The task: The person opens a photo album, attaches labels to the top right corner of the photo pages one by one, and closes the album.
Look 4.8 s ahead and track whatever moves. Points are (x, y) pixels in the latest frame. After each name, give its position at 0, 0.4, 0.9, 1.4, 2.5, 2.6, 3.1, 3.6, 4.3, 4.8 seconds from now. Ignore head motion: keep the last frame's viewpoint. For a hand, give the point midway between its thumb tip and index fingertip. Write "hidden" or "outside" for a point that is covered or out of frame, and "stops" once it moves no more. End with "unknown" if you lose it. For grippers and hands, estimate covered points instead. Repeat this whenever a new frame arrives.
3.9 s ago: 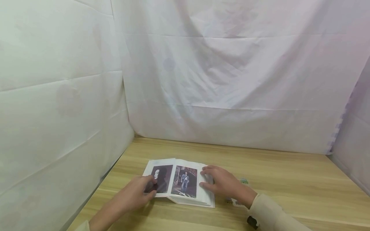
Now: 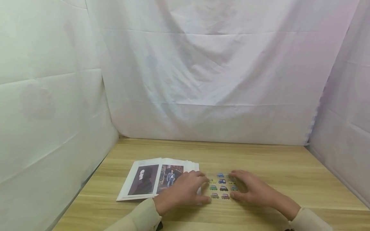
left hand: (211, 192) (213, 192) (210, 196) (210, 193) (217, 170) (217, 172) (218, 175) stops
right hand: (231, 186) (231, 187) (231, 184) (233, 185) (235, 177) (235, 180) (234, 170) (223, 179) stops

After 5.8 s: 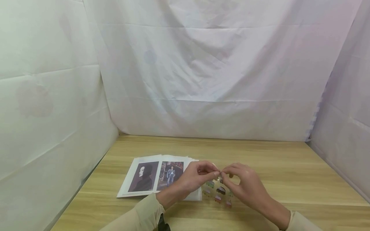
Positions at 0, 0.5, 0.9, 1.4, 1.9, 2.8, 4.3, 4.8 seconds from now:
blue car sticker: hidden (223, 174) (224, 173) hidden hidden (228, 171) (232, 169) (231, 169)
left hand: (220, 175) (219, 176) (218, 176) (219, 177) (218, 176) (217, 176) (214, 174) (213, 177)
right hand: (222, 178) (223, 177) (225, 176) (222, 178) (225, 176) (233, 173) (238, 171) (238, 172)

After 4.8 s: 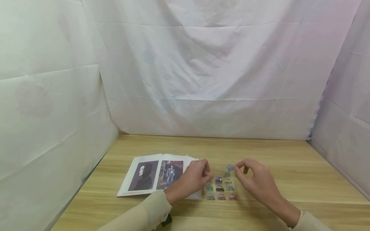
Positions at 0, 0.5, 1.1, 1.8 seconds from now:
blue car sticker: (231, 168) (231, 169) (230, 169) (218, 167)
left hand: (212, 176) (210, 180) (211, 176) (199, 178)
right hand: (237, 171) (236, 172) (236, 172) (224, 170)

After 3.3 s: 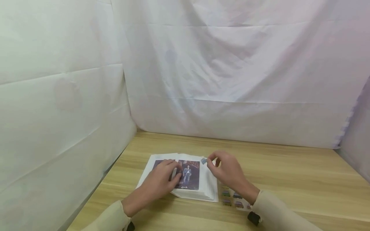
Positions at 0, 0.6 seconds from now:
blue car sticker: (204, 160) (195, 156)
right hand: (209, 163) (200, 158)

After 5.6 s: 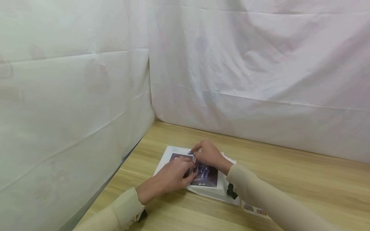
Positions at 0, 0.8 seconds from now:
right hand: (193, 153) (212, 153)

